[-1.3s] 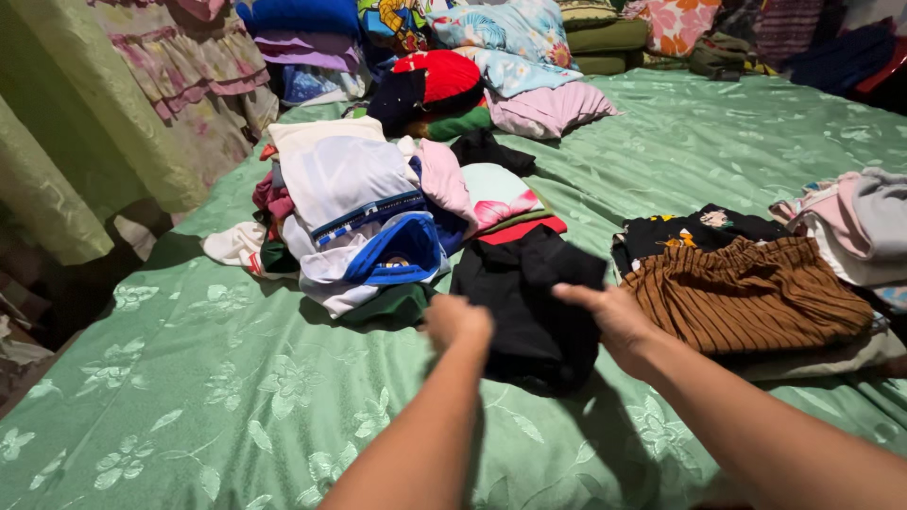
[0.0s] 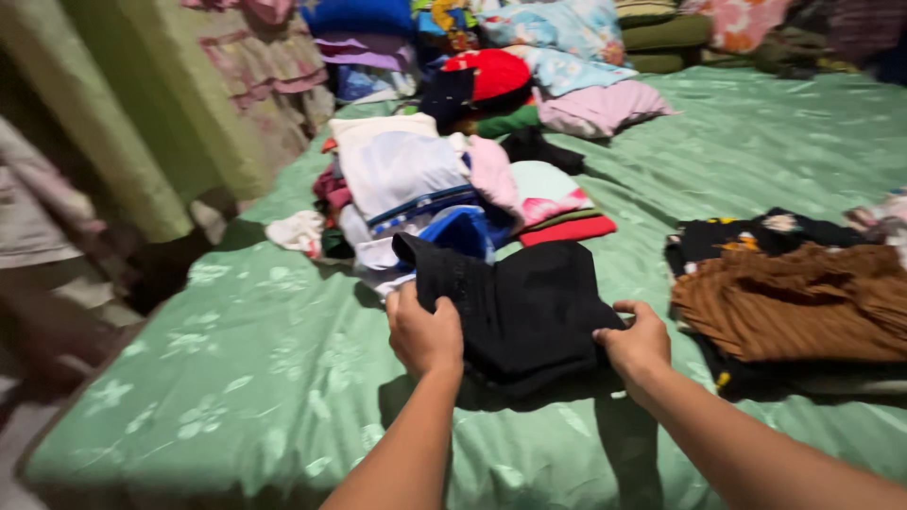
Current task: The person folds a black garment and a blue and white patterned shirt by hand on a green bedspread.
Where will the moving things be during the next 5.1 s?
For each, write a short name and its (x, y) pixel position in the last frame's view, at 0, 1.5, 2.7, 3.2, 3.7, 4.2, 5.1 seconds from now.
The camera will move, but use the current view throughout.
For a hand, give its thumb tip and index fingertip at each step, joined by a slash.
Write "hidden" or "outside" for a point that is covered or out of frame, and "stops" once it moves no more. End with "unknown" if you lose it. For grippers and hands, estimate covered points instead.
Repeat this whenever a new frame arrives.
black garment: (517, 315) (541, 330) (577, 303) (592, 347) (560, 348) (563, 351) (551, 366)
left hand: (440, 302)/(425, 289) (471, 359)/(472, 362) (489, 289)/(466, 267) (545, 312)/(515, 299) (511, 329)/(490, 328) (503, 331)/(477, 326) (541, 333)/(518, 300)
right hand: (601, 335)/(623, 309) (653, 345)/(688, 308) (629, 323)/(607, 324) (652, 349)/(666, 357) (622, 308)/(649, 309) (615, 305)/(630, 305) (561, 331)/(567, 294)

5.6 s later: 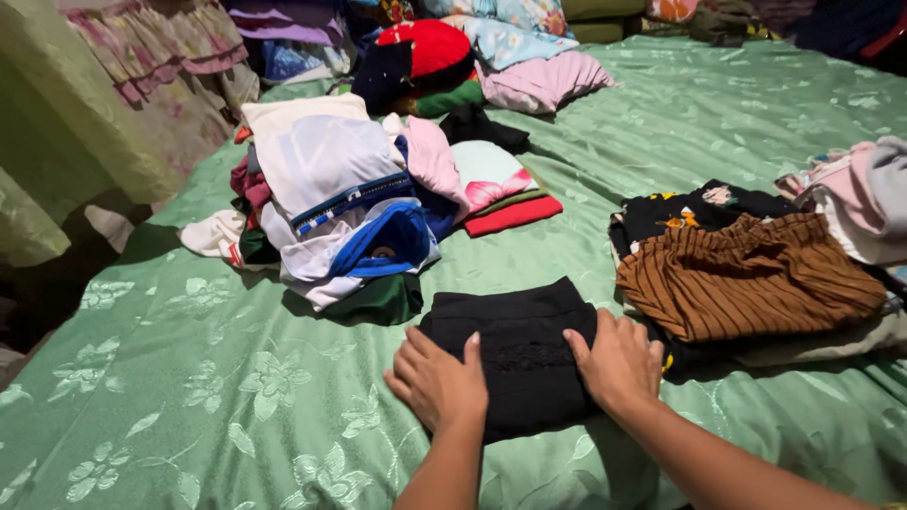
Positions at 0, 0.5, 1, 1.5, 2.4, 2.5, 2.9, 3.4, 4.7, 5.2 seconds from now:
black garment: (517, 357) (568, 295) (744, 241) (747, 260) stops
blue and white patterned shirt: (347, 210) (347, 210) (347, 210) (347, 210) (347, 210) (347, 210) (347, 210) (332, 214) (484, 322) (522, 355)
left hand: (473, 339)/(405, 330) (513, 264)/(469, 276) (694, 217)/(642, 186) (756, 280)/(707, 224) (582, 314)/(563, 265) (529, 314)/(509, 268) (380, 301)/(370, 272) (382, 308)/(377, 310) (482, 399)/(470, 391) (472, 384)/(473, 380)
right hand: (566, 333)/(603, 316) (631, 262)/(646, 263) (822, 186)/(854, 167) (728, 256)/(754, 212) (697, 260)/(728, 241) (652, 266)/(687, 237) (494, 301)/(507, 243) (479, 307)/(491, 271) (579, 295)/(586, 286) (527, 387)/(529, 345)

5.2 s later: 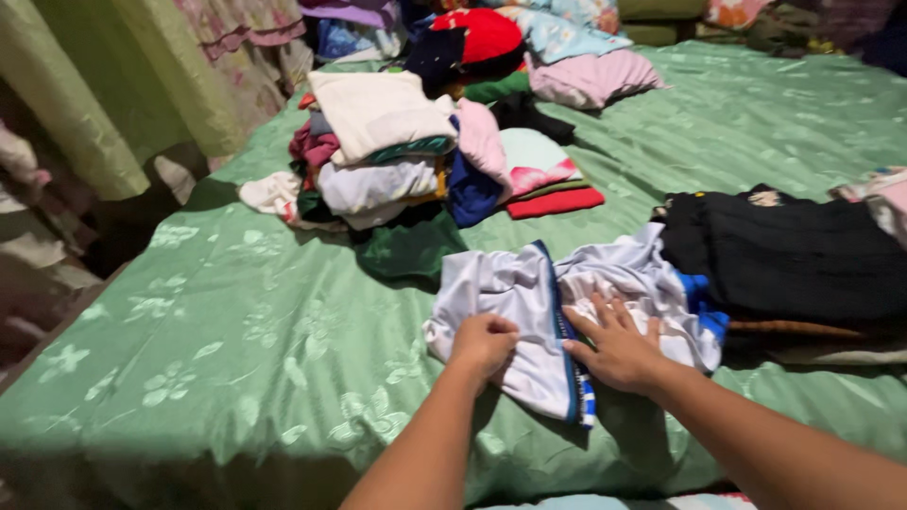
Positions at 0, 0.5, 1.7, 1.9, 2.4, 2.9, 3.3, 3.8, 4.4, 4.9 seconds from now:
blue and white patterned shirt: (567, 315) (567, 312) (571, 314) (574, 315) (569, 309) (552, 327) (554, 328) (552, 320) (525, 315) (529, 316)
left hand: (516, 338)/(517, 335) (539, 330)/(536, 333) (470, 289)/(482, 297) (496, 300)/(489, 284) (439, 291)/(440, 291) (401, 281)/(373, 272) (500, 335)/(472, 309) (410, 281)/(426, 272) (359, 298)/(346, 304) (503, 313)/(487, 296)
right hand: (567, 346)/(571, 311) (562, 340)/(569, 316) (571, 290)/(571, 302) (543, 292)/(545, 309) (582, 267)/(585, 274) (669, 269)/(683, 248) (541, 346)/(553, 302) (605, 271)/(612, 276) (651, 313)/(659, 307) (528, 322)/(531, 277)

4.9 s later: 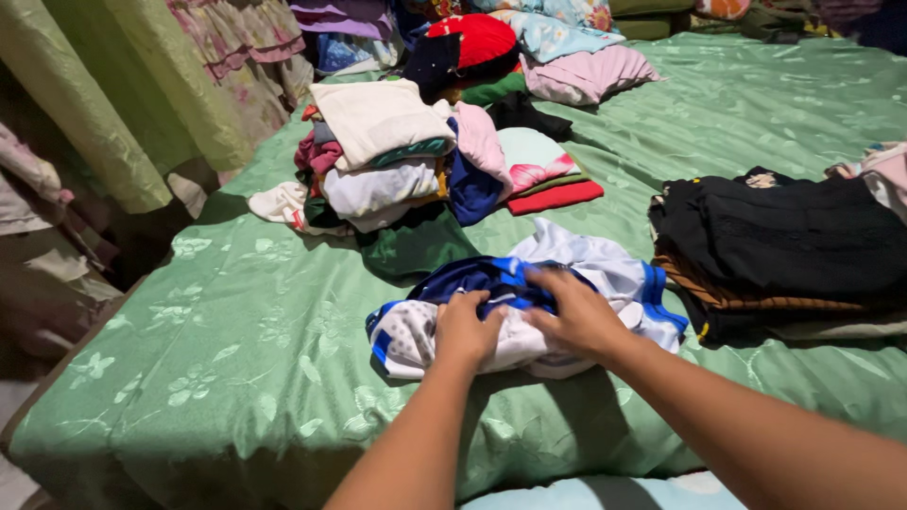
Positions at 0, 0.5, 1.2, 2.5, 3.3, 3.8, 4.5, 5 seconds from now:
blue and white patterned shirt: (527, 309) (520, 307) (527, 310) (522, 320) (508, 332) (509, 303) (520, 311) (527, 314)
left hand: (503, 308)/(486, 293) (415, 277)/(418, 280) (427, 245)/(412, 235) (407, 306)/(408, 287) (457, 304)/(451, 315) (349, 285)/(365, 280) (509, 324)/(487, 288) (499, 300)/(490, 304)
right hand: (526, 314)/(526, 272) (581, 273)/(582, 267) (613, 239)/(614, 226) (635, 276)/(633, 262) (556, 330)/(561, 323) (648, 259)/(651, 253) (557, 323)/(583, 271) (574, 321)/(587, 299)

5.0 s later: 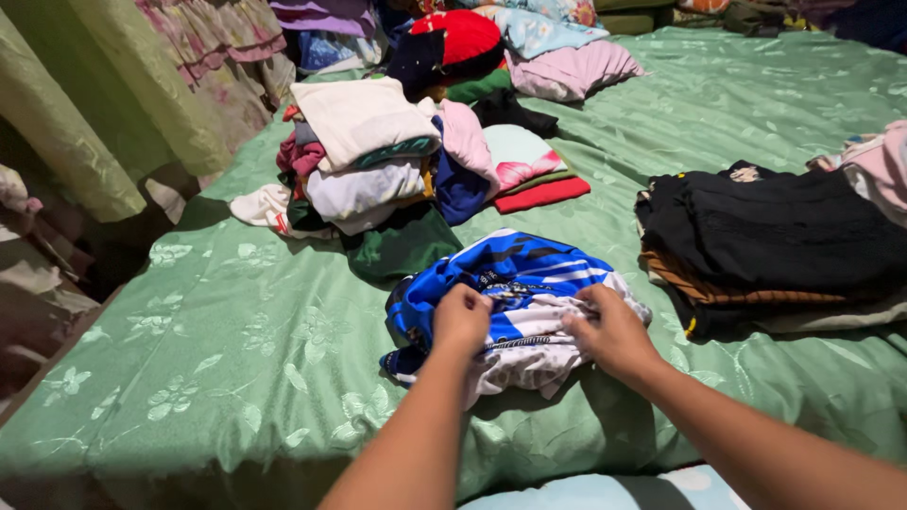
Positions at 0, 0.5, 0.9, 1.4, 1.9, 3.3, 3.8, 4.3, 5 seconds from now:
blue and white patterned shirt: (519, 312) (499, 298) (487, 310) (505, 303) (507, 304) (515, 314) (503, 310) (514, 310) (494, 332)
left hand: (490, 298)/(481, 303) (418, 198)/(428, 207) (439, 211)/(448, 217) (525, 262)/(502, 244) (476, 249)/(457, 239) (503, 240)/(492, 249) (460, 205)/(465, 217) (538, 255)/(518, 244) (433, 289)/(404, 268)
right hand: (566, 319)/(579, 296) (622, 230)/(624, 234) (528, 253)/(533, 248) (564, 202)/(563, 215) (573, 202)/(570, 218) (580, 208)/(587, 197) (540, 242)/(536, 246) (576, 194)/(573, 200) (561, 236)/(583, 214)

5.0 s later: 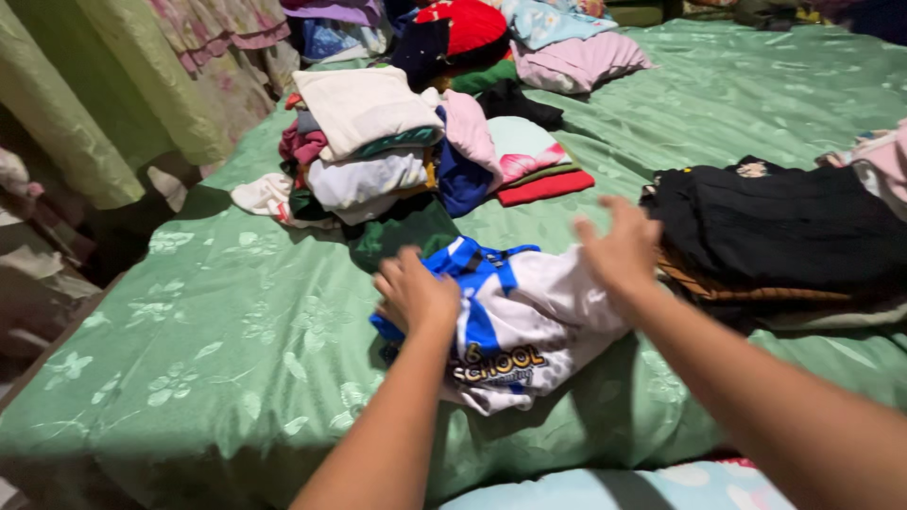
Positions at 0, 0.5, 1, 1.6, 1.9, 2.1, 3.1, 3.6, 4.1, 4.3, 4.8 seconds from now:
blue and white patterned shirt: (507, 320) (523, 320) (533, 323) (581, 311) (580, 314) (581, 312) (567, 312) (574, 314) (559, 293) (565, 299) (566, 299)
left hand: (447, 275)/(418, 253) (460, 302)/(417, 292) (443, 322)/(415, 320) (510, 292)/(485, 286) (499, 314)/(485, 312) (483, 307)/(476, 306) (456, 281)/(454, 276) (476, 326)/(461, 317) (421, 267)/(411, 268) (461, 234)/(454, 260) (453, 212)/(459, 214)
right hand: (579, 225)/(602, 203) (492, 332)/(513, 285) (536, 310)/(535, 282) (547, 275)/(561, 243) (530, 327)/(545, 278) (544, 329)/(555, 273) (576, 329)/(573, 288) (502, 307)/(507, 282) (579, 189)/(566, 199) (567, 201)/(555, 214) (574, 217)/(579, 223)

